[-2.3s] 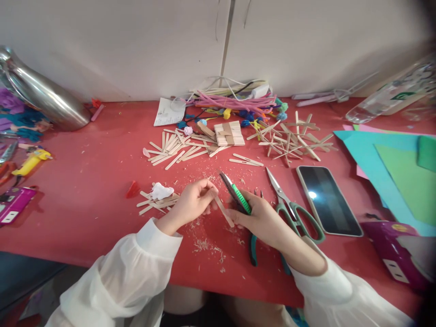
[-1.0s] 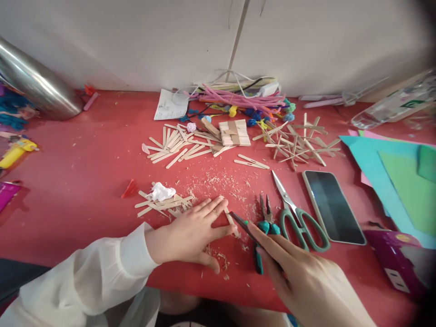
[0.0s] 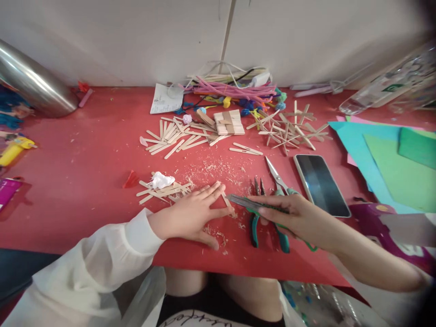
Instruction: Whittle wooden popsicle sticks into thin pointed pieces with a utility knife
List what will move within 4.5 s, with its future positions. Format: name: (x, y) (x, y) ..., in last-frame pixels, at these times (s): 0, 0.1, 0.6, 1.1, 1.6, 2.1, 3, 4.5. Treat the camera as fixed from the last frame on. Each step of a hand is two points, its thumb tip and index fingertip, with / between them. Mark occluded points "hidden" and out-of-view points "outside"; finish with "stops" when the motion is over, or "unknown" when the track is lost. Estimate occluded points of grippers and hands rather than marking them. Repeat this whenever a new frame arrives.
green utility knife: (255, 205) (256, 208) (246, 209) (255, 207) (246, 207) (255, 209) (244, 210) (247, 211)
right hand: (259, 207)/(244, 199) (261, 210)/(245, 199) (268, 226)/(241, 204) (260, 211)/(244, 201) (266, 223)/(242, 201) (259, 215)/(245, 203) (267, 227)/(246, 206) (262, 224)/(244, 205)

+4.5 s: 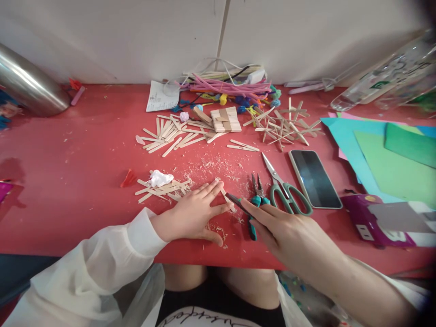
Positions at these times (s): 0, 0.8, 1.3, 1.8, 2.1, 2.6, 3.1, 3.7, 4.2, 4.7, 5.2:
green utility knife: (245, 206) (243, 208) (241, 205) (242, 206) (237, 209) (245, 203) (241, 205) (241, 205) (241, 206) (238, 202) (236, 208)
right hand: (260, 218)/(242, 200) (263, 230)/(239, 208) (261, 222)/(242, 202) (263, 227)/(237, 204) (254, 227)/(234, 209) (260, 221)/(242, 199) (255, 219)/(239, 200) (255, 218)/(240, 200) (253, 217)/(240, 199) (257, 220)/(237, 199) (252, 226)/(233, 209)

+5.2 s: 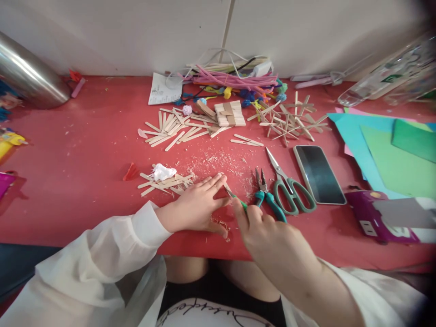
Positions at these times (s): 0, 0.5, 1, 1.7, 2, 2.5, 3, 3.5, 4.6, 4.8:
green utility knife: (240, 202) (261, 202) (247, 196) (256, 208) (250, 207) (240, 200) (252, 206) stops
left hand: (230, 239)/(232, 198) (226, 232)/(233, 204) (232, 231)/(228, 205) (229, 253)/(230, 199) (227, 247)/(231, 199) (226, 251)/(232, 201) (228, 248)/(232, 200) stops
right hand: (256, 220)/(237, 203) (270, 213)/(255, 191) (256, 201)/(240, 186) (268, 215)/(251, 197) (260, 212)/(243, 196) (258, 216)/(238, 196) (256, 212)/(243, 197) (258, 214)/(243, 197) (255, 209)/(243, 196) (259, 212)/(242, 196)

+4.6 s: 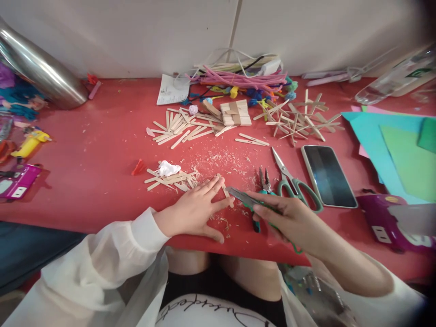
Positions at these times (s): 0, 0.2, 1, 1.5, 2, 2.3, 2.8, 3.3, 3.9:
green utility knife: (253, 202) (251, 202) (247, 206) (253, 206) (246, 209) (239, 204) (241, 210) (240, 207) (238, 203)
right hand: (255, 206)/(244, 194) (258, 209)/(243, 193) (254, 212)/(241, 194) (256, 211)/(245, 197) (254, 218)/(244, 200) (258, 224)/(241, 201) (257, 230)/(236, 209) (256, 221)/(241, 201) (258, 225)/(238, 200)

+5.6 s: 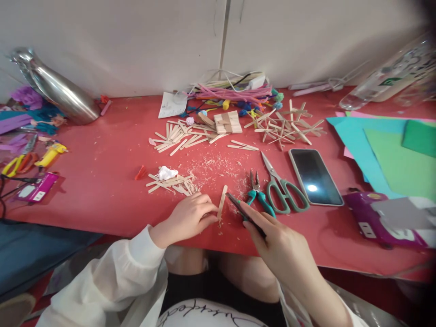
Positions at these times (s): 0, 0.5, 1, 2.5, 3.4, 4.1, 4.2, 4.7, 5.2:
left hand: (219, 217)/(217, 214) (219, 245)/(227, 211) (219, 247)/(230, 210) (224, 252)/(231, 208) stops

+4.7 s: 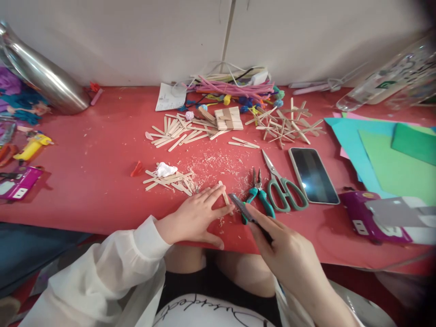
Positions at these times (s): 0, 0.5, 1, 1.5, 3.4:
wooden popsicle stick: (226, 200) (227, 201) (227, 198) (227, 200) (214, 156)
green utility knife: (248, 214) (242, 215) (236, 216) (236, 210) (229, 134)
left hand: (227, 251)/(235, 206) (227, 250)/(232, 207) (224, 243)/(230, 207) (227, 245)/(232, 204) (218, 162)/(217, 162)
right hand: (257, 222)/(247, 207) (252, 228)/(242, 208) (245, 232)/(232, 211) (246, 223)/(238, 203) (220, 145)/(221, 138)

